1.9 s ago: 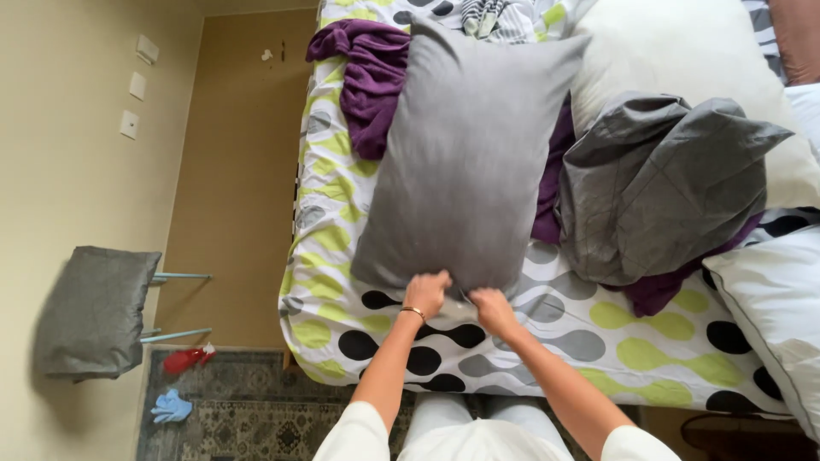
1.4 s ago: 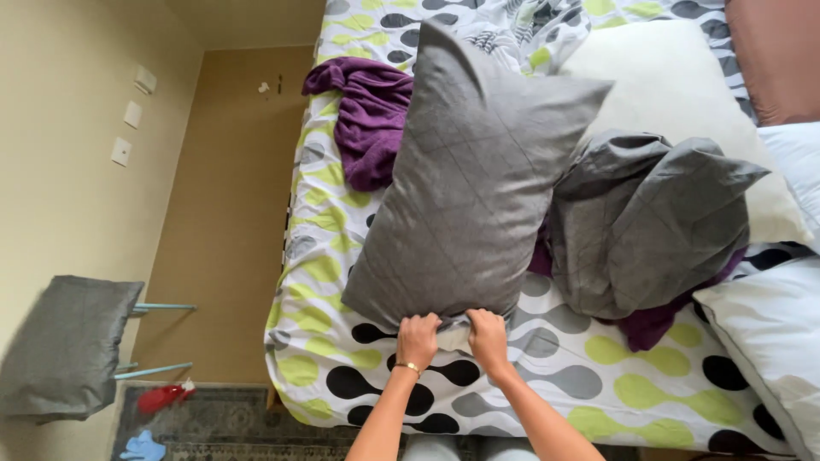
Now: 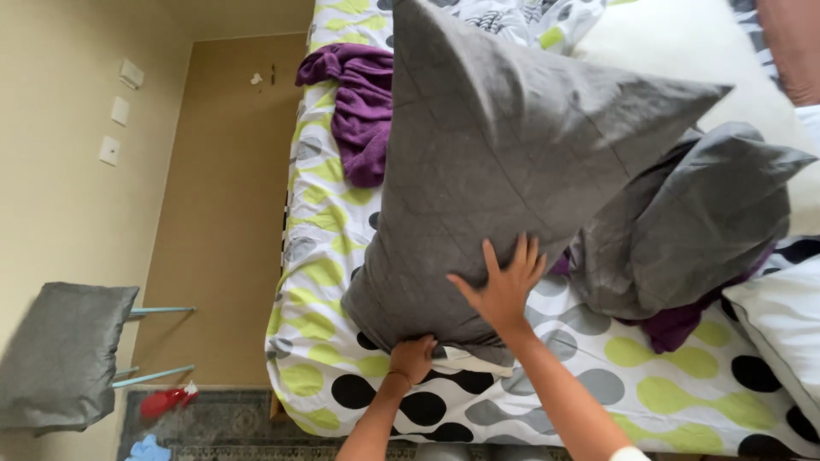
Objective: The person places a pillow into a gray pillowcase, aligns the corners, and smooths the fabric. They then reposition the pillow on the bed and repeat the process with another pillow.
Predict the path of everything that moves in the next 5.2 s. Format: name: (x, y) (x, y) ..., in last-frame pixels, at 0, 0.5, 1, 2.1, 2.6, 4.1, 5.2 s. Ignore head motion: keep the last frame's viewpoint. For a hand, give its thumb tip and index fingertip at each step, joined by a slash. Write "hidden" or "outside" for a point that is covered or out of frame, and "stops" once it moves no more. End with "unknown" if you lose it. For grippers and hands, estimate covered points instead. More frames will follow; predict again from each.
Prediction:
pillow in gray diamond-pattern case: (487, 192) (455, 191) (463, 182) (469, 176) (466, 183) (424, 335) outside
left hand: (433, 344)/(430, 349) (436, 341)/(434, 347) (439, 348)/(434, 348) (401, 299)/(370, 278) (395, 205)/(379, 206) (348, 354)/(345, 343) outside
right hand: (448, 274)/(485, 239) (445, 168)/(478, 139) (462, 347)/(475, 301) (473, 297)/(509, 264) (508, 206)/(527, 201) (481, 302)/(495, 284) (169, 425)/(201, 399)

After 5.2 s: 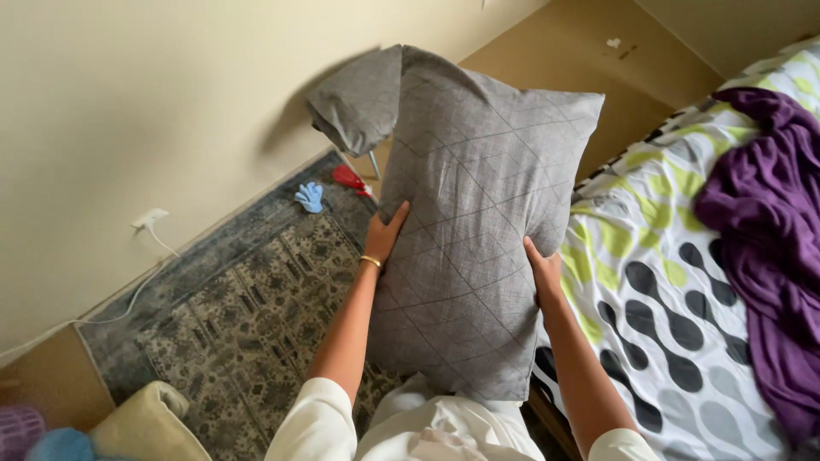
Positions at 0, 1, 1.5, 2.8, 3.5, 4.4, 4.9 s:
pillow in gray diamond-pattern case: (471, 228) (376, 91) (367, 81) (594, 147) stops
left hand: (409, 205)/(402, 206) (337, 51)/(335, 63) (341, 65)/(334, 65) (372, 83)/(382, 85) (441, 221)/(464, 220) (681, 414)/(698, 413) outside
right hand: (523, 238)/(530, 241) (398, 104)/(410, 115) (373, 104)/(389, 123) (364, 94)/(373, 95) (433, 229)/(451, 240) (663, 419)/(681, 430) outside

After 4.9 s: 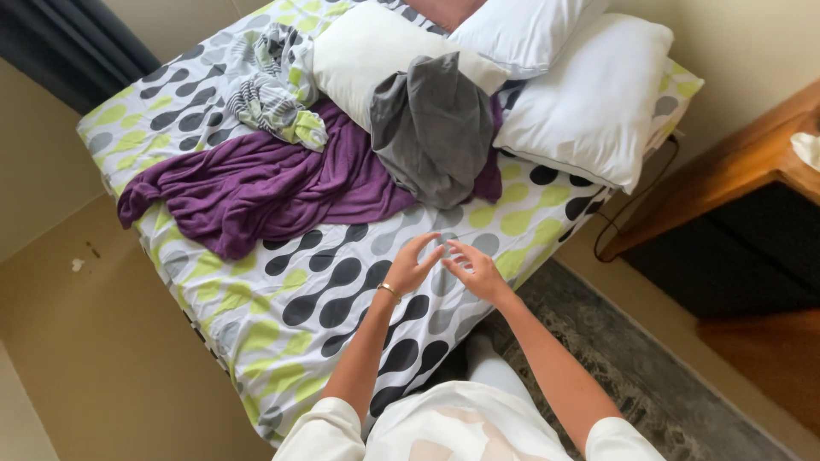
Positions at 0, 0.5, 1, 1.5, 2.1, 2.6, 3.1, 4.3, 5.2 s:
loose gray pillowcase: (432, 132) (432, 132) (426, 148) (428, 166) (344, 193) (278, 234) (256, 270) (318, 273) (330, 305)
cream pillow: (378, 64) (378, 64) (378, 64) (378, 64) (409, 85) (394, 110) (381, 216) (385, 188) (393, 190)
left hand: (441, 250)/(440, 234) (441, 167)/(439, 159) (398, 96)/(363, 82) (423, 128)/(416, 129) (320, 166)/(317, 171) (267, 209)/(270, 221) (263, 255)/(267, 260) (324, 259)/(327, 269) (346, 293)/(337, 297)
right hand: (444, 264)/(448, 242) (460, 164)/(460, 152) (443, 109)/(459, 92) (433, 129)/(435, 134) (438, 97)/(455, 124) (399, 160)/(391, 162) (427, 322)/(436, 325) (404, 219)/(418, 178) (400, 214)/(410, 198)

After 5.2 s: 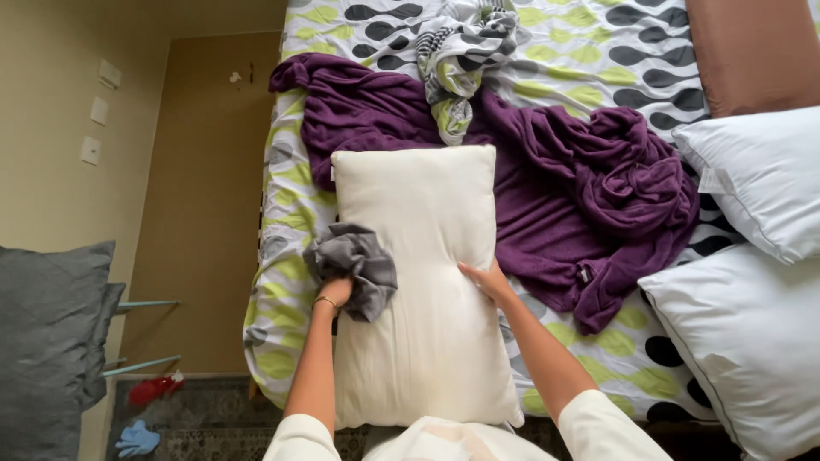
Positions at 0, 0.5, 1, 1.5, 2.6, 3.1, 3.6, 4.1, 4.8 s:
loose gray pillowcase: (352, 266) (347, 202) (400, 198) (397, 249) (388, 218) (366, 101) (380, 196) (406, 193) (399, 199)
cream pillow: (423, 288) (303, 386) stops
left hand: (358, 281)/(352, 274) (327, 202)/(335, 203) (341, 231)/(340, 219) (342, 266)/(340, 265) (340, 159)/(351, 163) (279, 160)/(287, 165) (352, 247)/(318, 224) (340, 200)/(338, 202) (298, 217)/(295, 220)
right hand: (455, 265)/(483, 252) (442, 228)/(462, 212) (431, 234)/(422, 232) (396, 346)/(395, 342) (479, 139)/(487, 137) (531, 168)/(517, 184) (437, 277)/(420, 249) (501, 172)/(500, 158) (532, 135)/(546, 143)

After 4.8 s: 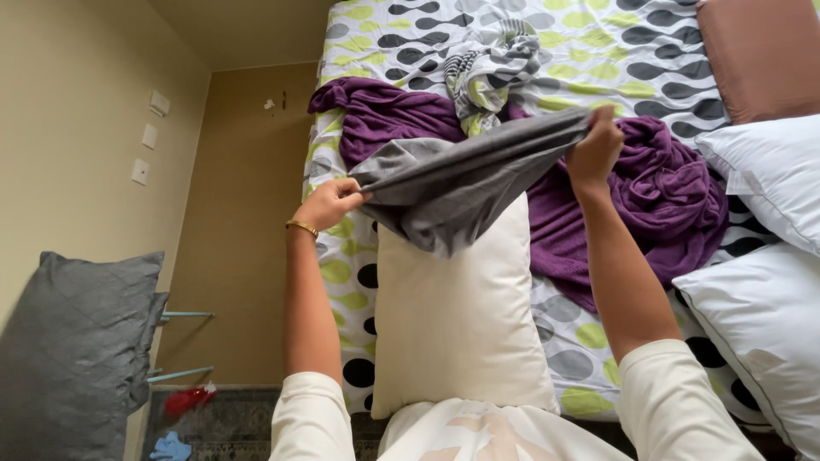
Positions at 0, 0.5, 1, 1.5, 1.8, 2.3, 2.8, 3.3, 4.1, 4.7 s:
loose gray pillowcase: (455, 182) (418, 207) (420, 198) (420, 211) (411, 210) (427, 184) (425, 183) (427, 209) (437, 206) (436, 212)
left hand: (363, 201)/(359, 205) (418, 224)/(402, 225) (385, 197)/(393, 183) (419, 239)/(414, 209) (426, 198)/(420, 191) (419, 99)/(427, 116) (314, 128)/(312, 134) (323, 172)/(321, 178) (328, 196)/(325, 196) (316, 201)/(313, 203)
right hand: (576, 117)/(590, 123) (478, 209)/(484, 206) (481, 234)/(493, 237) (468, 235)/(472, 238) (468, 230)/(464, 227) (431, 248)/(429, 224) (537, 171)/(541, 168) (515, 224)/(500, 204) (543, 193)/(548, 202) (530, 217)/(532, 205)

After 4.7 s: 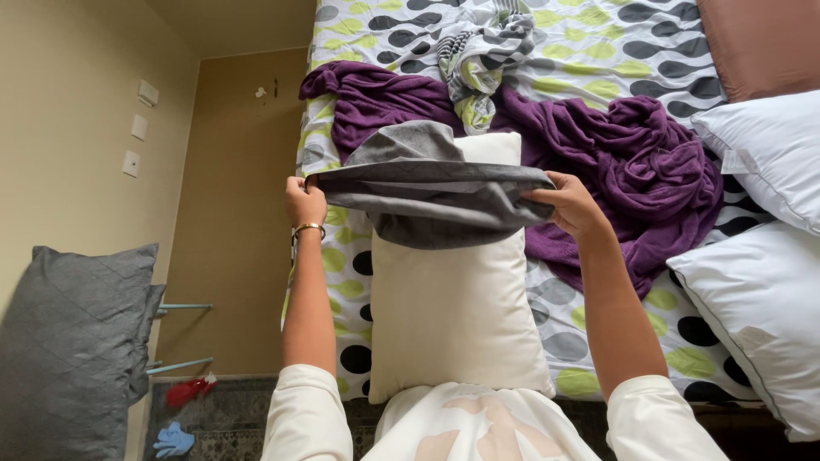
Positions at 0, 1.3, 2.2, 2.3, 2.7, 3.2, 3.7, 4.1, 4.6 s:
loose gray pillowcase: (433, 192) (439, 195) outside outside (419, 29) (414, 72) (427, 72) (424, 90) (419, 97)
crumpled gray, white and lime patterned cloth: (484, 56) (484, 56) (484, 56) (484, 56) (484, 56) (484, 56) (484, 56) (484, 56) (508, 13)
left hand: (309, 183)/(307, 185) (347, 240)/(344, 244) unknown
right hand: (529, 195)/(531, 183) (557, 224)/(546, 204) outside outside (538, 79)/(540, 71) (533, 92)/(529, 86) (523, 133)/(522, 133) (498, 74)/(503, 75) (494, 70)/(493, 67)

